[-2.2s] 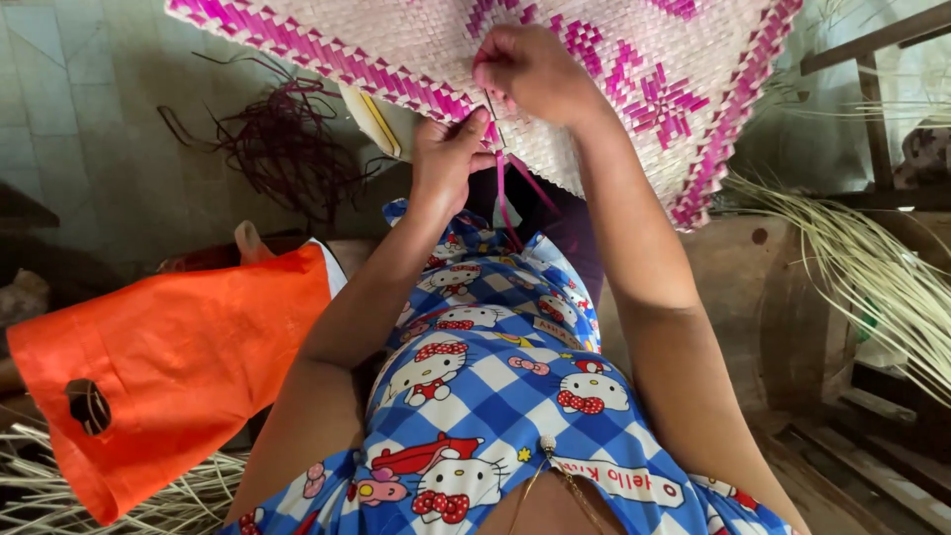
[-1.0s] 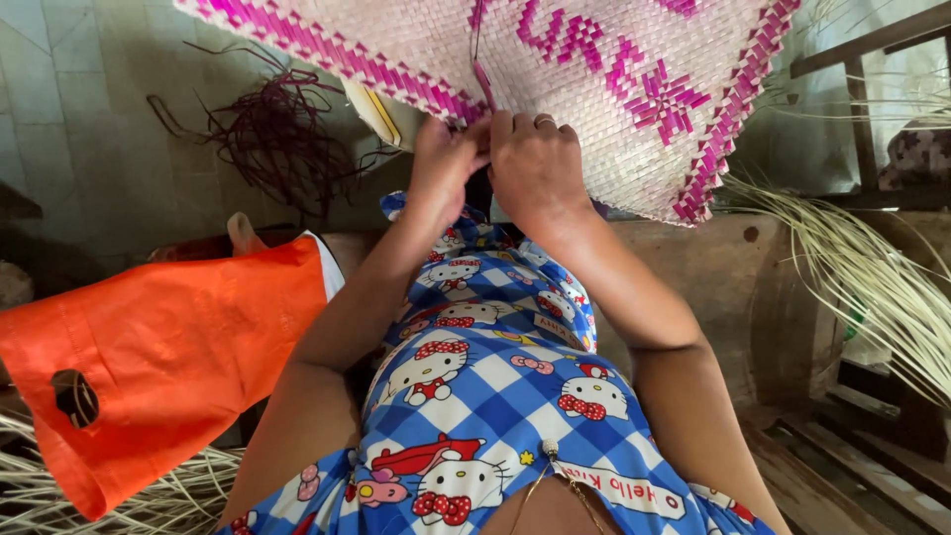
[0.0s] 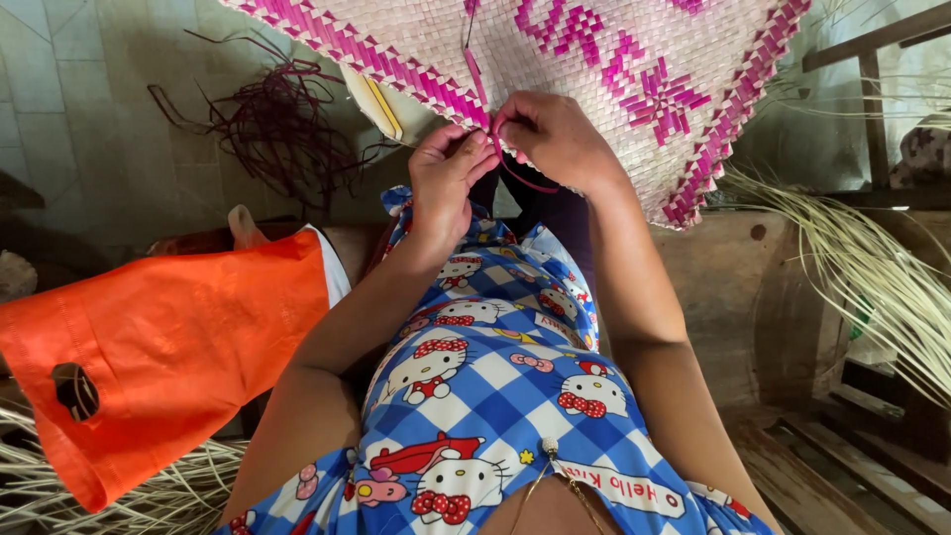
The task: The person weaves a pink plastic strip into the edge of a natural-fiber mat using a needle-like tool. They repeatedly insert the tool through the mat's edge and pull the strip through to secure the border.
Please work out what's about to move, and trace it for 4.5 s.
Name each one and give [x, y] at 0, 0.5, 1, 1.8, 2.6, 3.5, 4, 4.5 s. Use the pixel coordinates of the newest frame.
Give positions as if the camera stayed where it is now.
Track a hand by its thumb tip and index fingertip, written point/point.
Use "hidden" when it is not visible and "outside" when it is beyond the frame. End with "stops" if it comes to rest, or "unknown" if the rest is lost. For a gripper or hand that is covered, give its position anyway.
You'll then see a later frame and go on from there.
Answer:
woven mat with pink patterns: [582, 71] [583, 71] [577, 61] [581, 52] [583, 54] [580, 52] [575, 69] [574, 69]
pink plastic strip: [505, 163] [507, 175] [510, 175] [514, 169] [512, 171] [467, 56] [473, 66] [470, 67]
right hand: [506, 126]/[500, 139] [516, 144]/[506, 152] [530, 86]/[522, 103] [485, 57]/[483, 56] [513, 67]/[510, 60] unknown

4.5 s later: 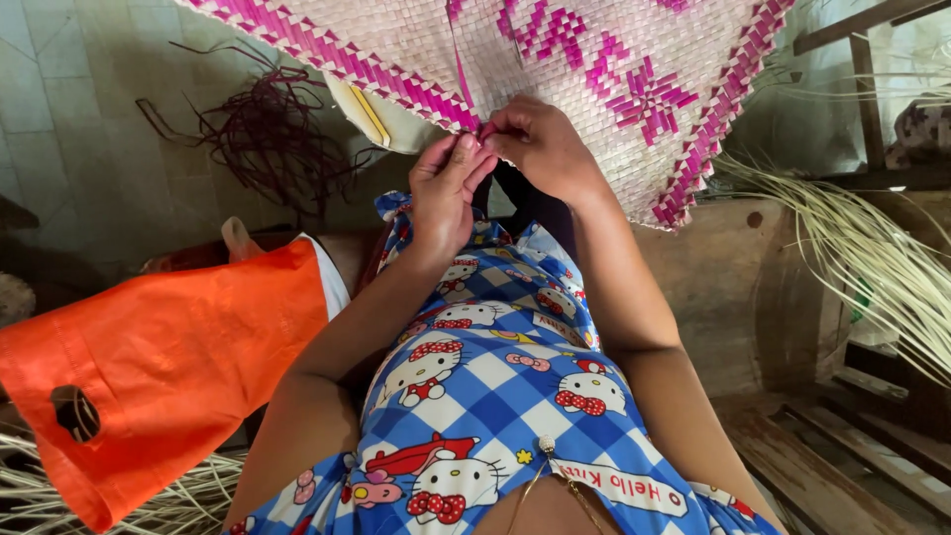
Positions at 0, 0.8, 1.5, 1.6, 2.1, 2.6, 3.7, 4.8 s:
pink plastic strip: [461, 74] [459, 72] [454, 78] [451, 74] [449, 59] [450, 56] [457, 67] [458, 64]
left hand: [469, 145]/[467, 134] [467, 140]/[466, 137] [471, 138]/[473, 136] [472, 139]/[474, 135] [463, 137]/[473, 137] [470, 143]/[475, 148] [473, 133]/[482, 130] [482, 129]/[485, 128]
right hand: [492, 139]/[490, 146] [490, 57]/[482, 75] [450, 65]/[451, 72] [454, 50]/[452, 61] [476, 119]/[480, 134] [475, 141]/[490, 150] [453, 55]/[461, 62] [453, 47]/[467, 54]

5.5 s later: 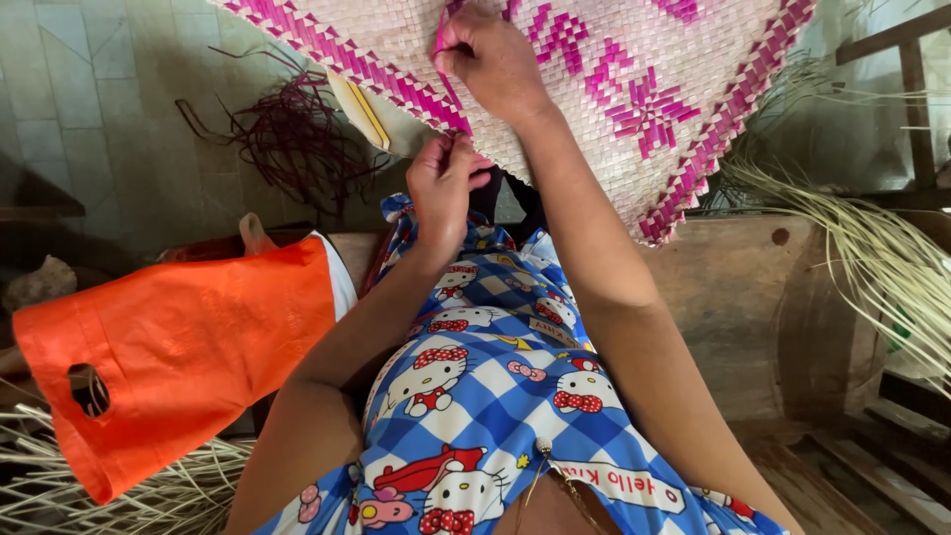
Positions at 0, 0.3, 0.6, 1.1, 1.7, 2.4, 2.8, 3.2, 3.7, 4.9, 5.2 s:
woven mat with pink patterns: [568, 80] [556, 69] [548, 64] [545, 58] [539, 57] [543, 71] stops
pink plastic strip: [443, 71] [432, 44] [434, 44] [430, 45] outside [568, 31] [518, 80] [523, 144] [472, 57] outside outside
metal needle tool: [498, 51] [498, 51] [519, 28] hidden hidden hidden hidden hidden hidden hidden hidden
left hand: [469, 142]/[475, 144] [471, 142]/[472, 144] [471, 144]/[473, 146] [401, 74]/[402, 91] [492, 37]/outside [541, 2]/[534, 22] [477, 32]/[475, 35] [466, 89]/[459, 88] [450, 108]/[434, 113] [333, 144]/[370, 169] [364, 138]/[400, 114]
right hand: [434, 58]/[440, 64] [498, 24]/[483, 39] outside/[545, 3] outside/[550, 1] [589, 20]/[586, 19] [610, 72]/[610, 83] [605, 150]/[609, 162] [607, 238]/[611, 235] [537, 149]/[534, 164] [512, 95]/[504, 98] [511, 93]/[506, 93]

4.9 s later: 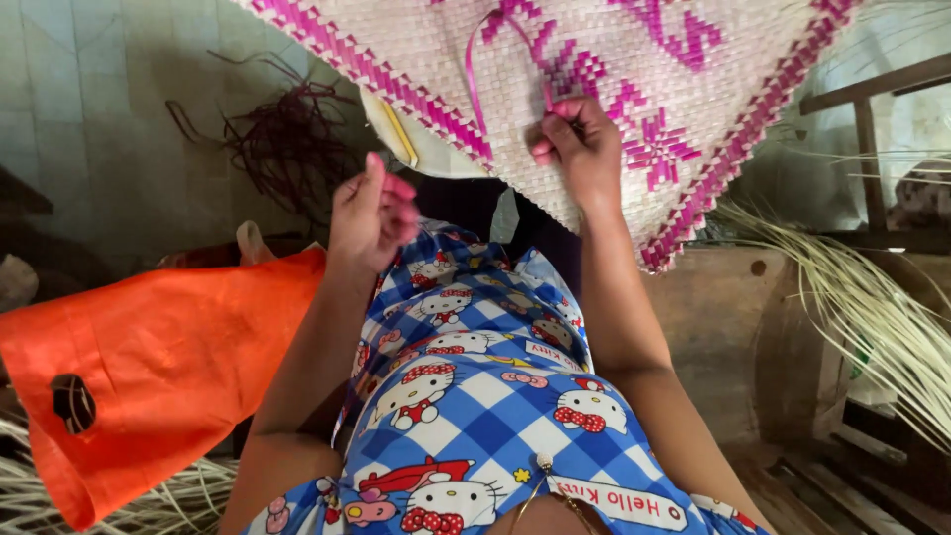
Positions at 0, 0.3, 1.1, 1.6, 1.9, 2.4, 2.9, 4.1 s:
pink plastic strip: [487, 18] [493, 13] [495, 18] [504, 24] [490, 27] [486, 46] [459, 42] [442, 44]
metal needle tool: hidden hidden hidden hidden hidden hidden [534, 123] [502, 102]
left hand: [376, 154]/[411, 181] [412, 151]/[446, 129] [437, 34]/outside [269, 65]/[306, 72] [433, 94]/[369, 29] [507, 179]/[488, 168] [518, 179]/[489, 167] [514, 175]/[493, 178]
right hand: [552, 119]/[546, 122] [552, 117]/[548, 117] [554, 124]/[550, 121] [566, 117]/[564, 119] [573, 108]/[569, 114] [573, 110]/[564, 114] [522, 86]/[523, 79] [504, 44]/[503, 54]

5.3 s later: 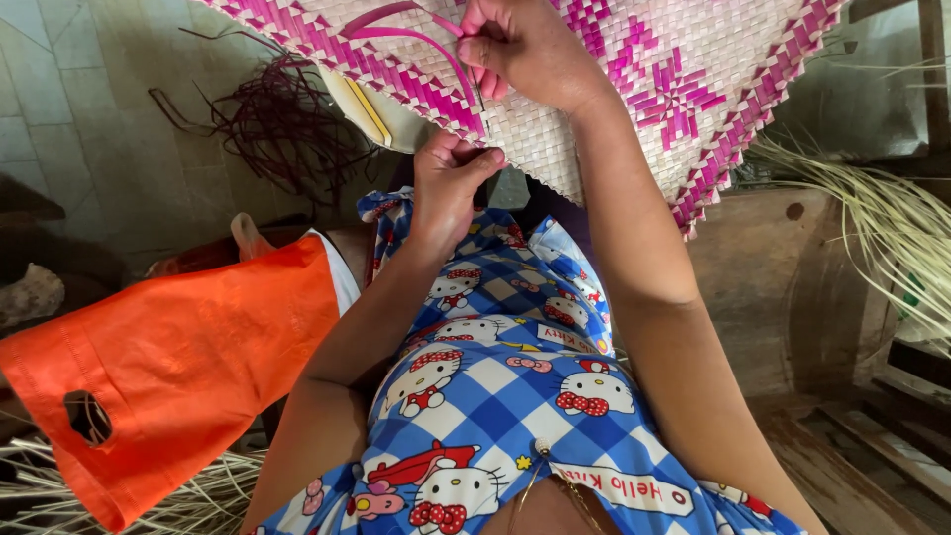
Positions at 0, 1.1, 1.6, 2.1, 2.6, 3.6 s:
pink plastic strip: [401, 30] [434, 35] [449, 37] [456, 57] [444, 56] [443, 55]
metal needle tool: [478, 92] [486, 111] [491, 120] [490, 139] [500, 205] hidden
left hand: [499, 154]/[468, 155] [516, 162]/[486, 152] [506, 163]/[468, 163] [479, 148]/[469, 142] [468, 144]/[460, 129] [467, 142]/[457, 128]
right hand: [460, 51]/[466, 56] [467, 61]/[462, 47] [472, 76]/[474, 65] [503, 148]/[519, 167] [512, 240]/[522, 245] [478, 188]/[473, 183]

